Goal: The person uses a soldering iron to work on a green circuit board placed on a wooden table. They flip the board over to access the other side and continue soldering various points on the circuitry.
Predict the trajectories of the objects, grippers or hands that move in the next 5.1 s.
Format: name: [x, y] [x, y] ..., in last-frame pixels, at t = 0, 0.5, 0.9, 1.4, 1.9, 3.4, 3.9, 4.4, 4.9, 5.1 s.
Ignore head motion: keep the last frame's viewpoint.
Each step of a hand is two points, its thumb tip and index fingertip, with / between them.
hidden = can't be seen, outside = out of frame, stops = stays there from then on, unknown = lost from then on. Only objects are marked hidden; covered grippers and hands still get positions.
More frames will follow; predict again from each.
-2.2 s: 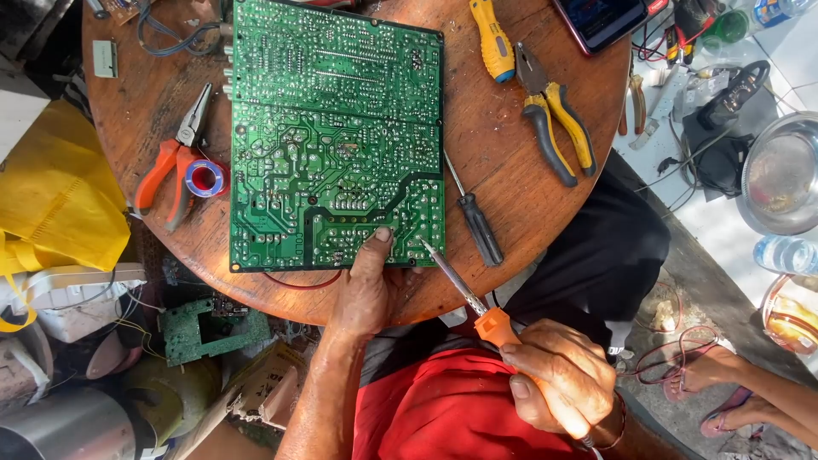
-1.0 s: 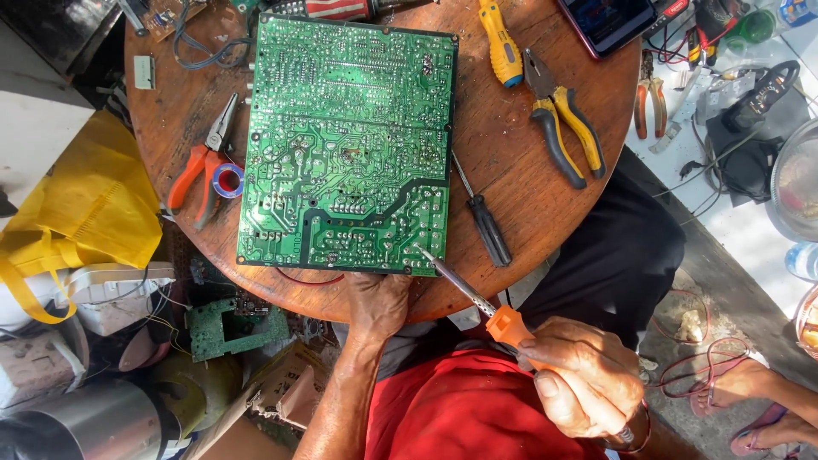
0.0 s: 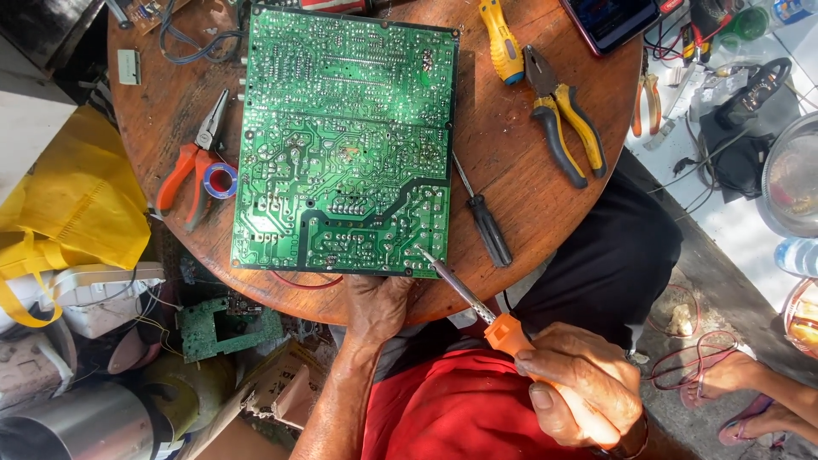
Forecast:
large green circuit board: [346, 141] [344, 141] [330, 120] [329, 115] [329, 115] [324, 117] [327, 124] [325, 118] [344, 116] [344, 116]
orange soldering iron: [507, 335] [508, 331] [491, 303] [486, 306] [484, 309] [495, 310] [495, 316] [496, 313] [531, 305] [525, 311]
left hand: [416, 260]/[409, 242] [415, 250]/[408, 236] [406, 222]/[401, 209] [409, 211]/[403, 195] [408, 208]/[399, 195] [407, 220]/[394, 201] [403, 227]/[398, 202] [400, 215]/[398, 229] [419, 298]/[405, 281] [419, 300]/[398, 276]
right hand: [537, 386]/[527, 357] [542, 381]/[528, 351] [521, 348]/[508, 328] [509, 349]/[494, 328] [508, 353]/[494, 333] [525, 355]/[514, 331] [521, 360]/[509, 339] [525, 360]/[513, 337] [555, 367]/[547, 334] [539, 372]/[530, 341]

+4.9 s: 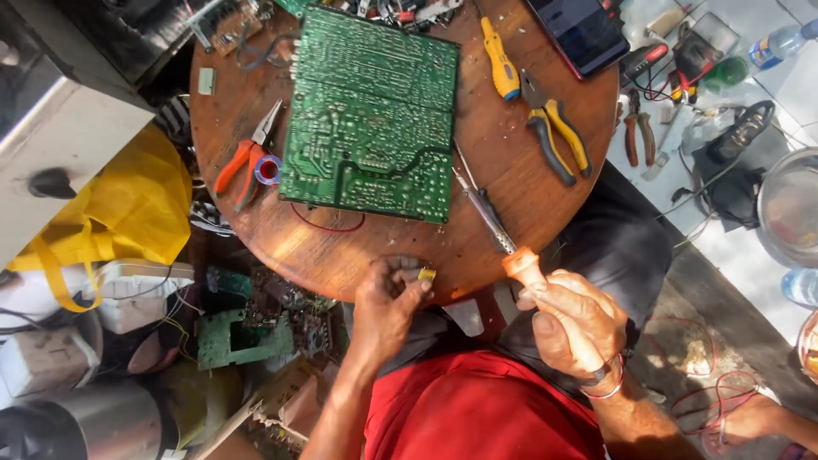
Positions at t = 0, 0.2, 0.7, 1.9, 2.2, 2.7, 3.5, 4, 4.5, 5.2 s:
large green circuit board: [372, 112] [372, 112] [372, 112] [372, 124] [372, 124] [399, 152] stops
orange soldering iron: [523, 266] [519, 275] [601, 269] [633, 239] [630, 242] [633, 240] [636, 224] [636, 230] [634, 225] [629, 216]
small yellow component: [427, 275] [424, 271] [428, 253] hidden hidden hidden outside stops
small green circuit board: [297, 5] [297, 5] [297, 5] [297, 5] [297, 5] [297, 5] [297, 5] [297, 5] [297, 5] outside
small brown board with metal heatsink: [230, 23] [230, 23] [230, 23] [230, 23] [230, 23] [230, 23] [221, 16] [214, 2] [237, 56] [237, 63]
left hand: [428, 281]/[416, 267] [428, 280]/[411, 262] [435, 270]/[427, 251] [324, 68]/[294, 79] [300, 84]/[301, 80] [320, 118]/[326, 127] [202, 34]/[193, 14] [202, 12]/[191, 4] [225, 49]/[208, 58] outside
right hand: [543, 318]/[536, 291] [531, 328]/[523, 302] [593, 326]/[598, 301] [622, 279]/[629, 261] [618, 284]/[625, 264] [624, 280]/[630, 264] [625, 266]/[634, 248] [625, 272]/[632, 252] [624, 268]/[632, 251] [619, 264]/[626, 241]

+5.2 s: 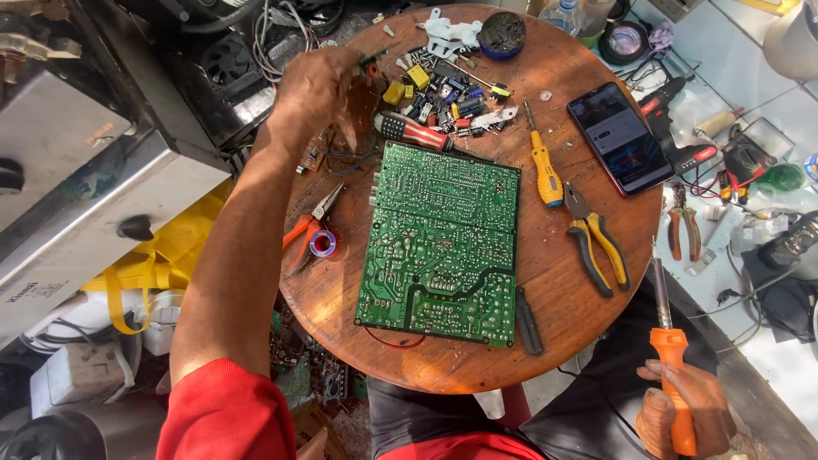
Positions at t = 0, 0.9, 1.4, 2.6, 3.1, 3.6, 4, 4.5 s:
large green circuit board: [441, 241] [441, 241] [441, 241] [440, 233] [439, 254] [409, 221] [433, 187] [463, 155]
orange soldering iron: [668, 342] [674, 347] [675, 350] [485, 312] [482, 345] [511, 208] [529, 164] hidden
small green circuit board: [368, 61] [358, 45] [353, 52] hidden [342, 108] stops
left hand: [343, 77]/[350, 83] [327, 45]/[334, 47] [324, 50]/[329, 54] [428, 345]/[440, 333] [442, 390]/[434, 335] [416, 435]/[399, 365] [418, 329]/[404, 291] [409, 264]/[384, 234]
right hand: [656, 391]/[664, 368] [664, 395]/[671, 371] [664, 399]/[667, 375] [481, 351]/[477, 342] [474, 384]/[459, 378] [496, 251]/[514, 245] [516, 190]/[533, 175] [550, 130]/[585, 124]

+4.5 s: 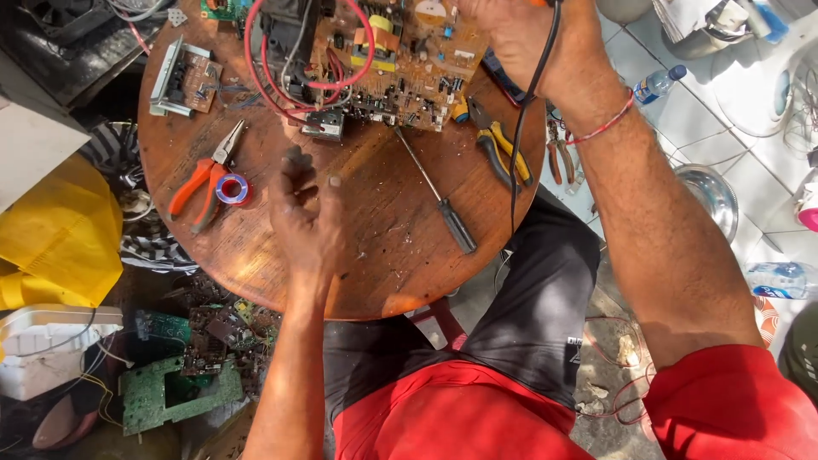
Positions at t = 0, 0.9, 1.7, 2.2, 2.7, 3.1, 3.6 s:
large green circuit board: [377, 51] [376, 51] [376, 58] [376, 33] [375, 21] stops
left hand: [339, 182]/[306, 157] [340, 146]/[281, 113] [335, 148]/[287, 120] [333, 149]/[292, 126] [329, 146]/[296, 126] stops
right hand: [458, 1]/outside [475, 81]/[492, 76] [486, 113]/[500, 109] outside outside outside outside

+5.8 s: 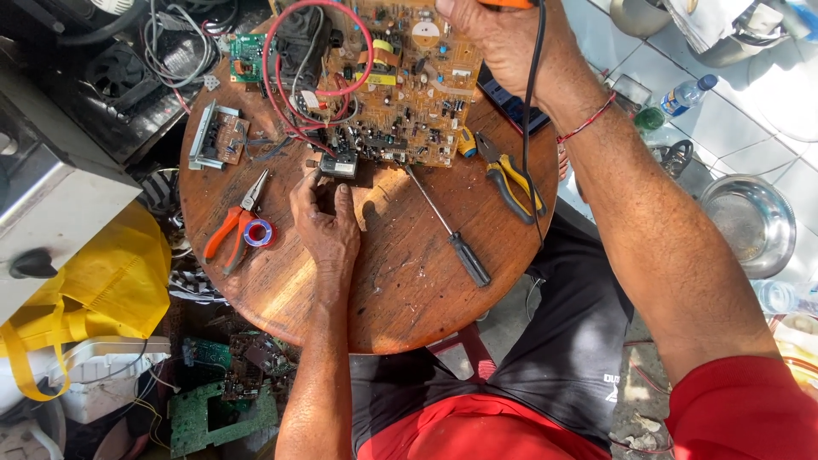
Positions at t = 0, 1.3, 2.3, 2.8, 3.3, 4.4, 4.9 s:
large green circuit board: hidden [354, 182] [368, 221] [354, 226] [326, 198] stops
orange soldering iron: hidden [429, 146] [440, 264] [485, 312] [434, 305] [405, 293] [408, 279]
left hand: [342, 185]/[321, 175] [404, 196]/[420, 195] [413, 278]/[426, 263] [370, 290]/[367, 280] [313, 238]/[311, 229] [312, 234]/[310, 223] [309, 235]/[307, 223]

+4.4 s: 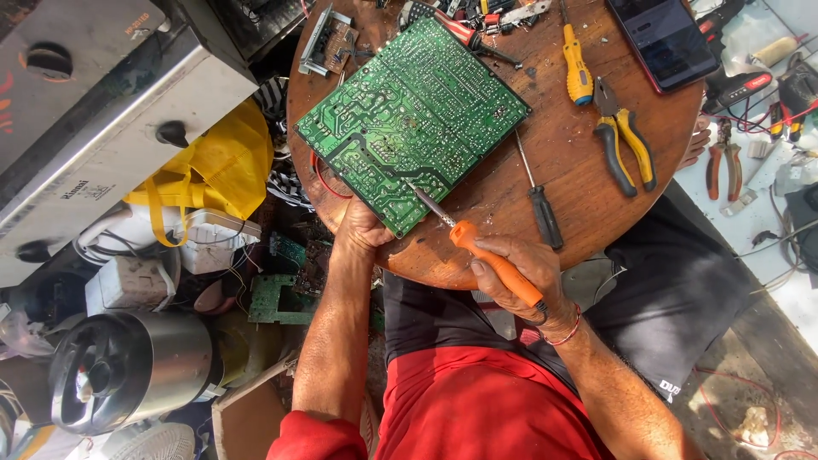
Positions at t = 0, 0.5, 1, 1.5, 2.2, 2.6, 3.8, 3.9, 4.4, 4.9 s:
orange soldering iron: [465, 235] [472, 223] [473, 220] [478, 210] [476, 214] [476, 211] stops
left hand: [391, 157]/[392, 146] [387, 158]/[388, 146] [388, 160]/[390, 148] [387, 162]/[389, 150] [387, 164]/[390, 151] [385, 166]/[389, 154] [388, 171]/[392, 158] stops
right hand: [475, 263]/[478, 241] [486, 247]/[486, 229] [483, 243]/[479, 231] [495, 227]/[495, 211] [491, 237]/[490, 216] [494, 234]/[491, 214] [491, 232]/[488, 211] [491, 231]/[490, 210] stops

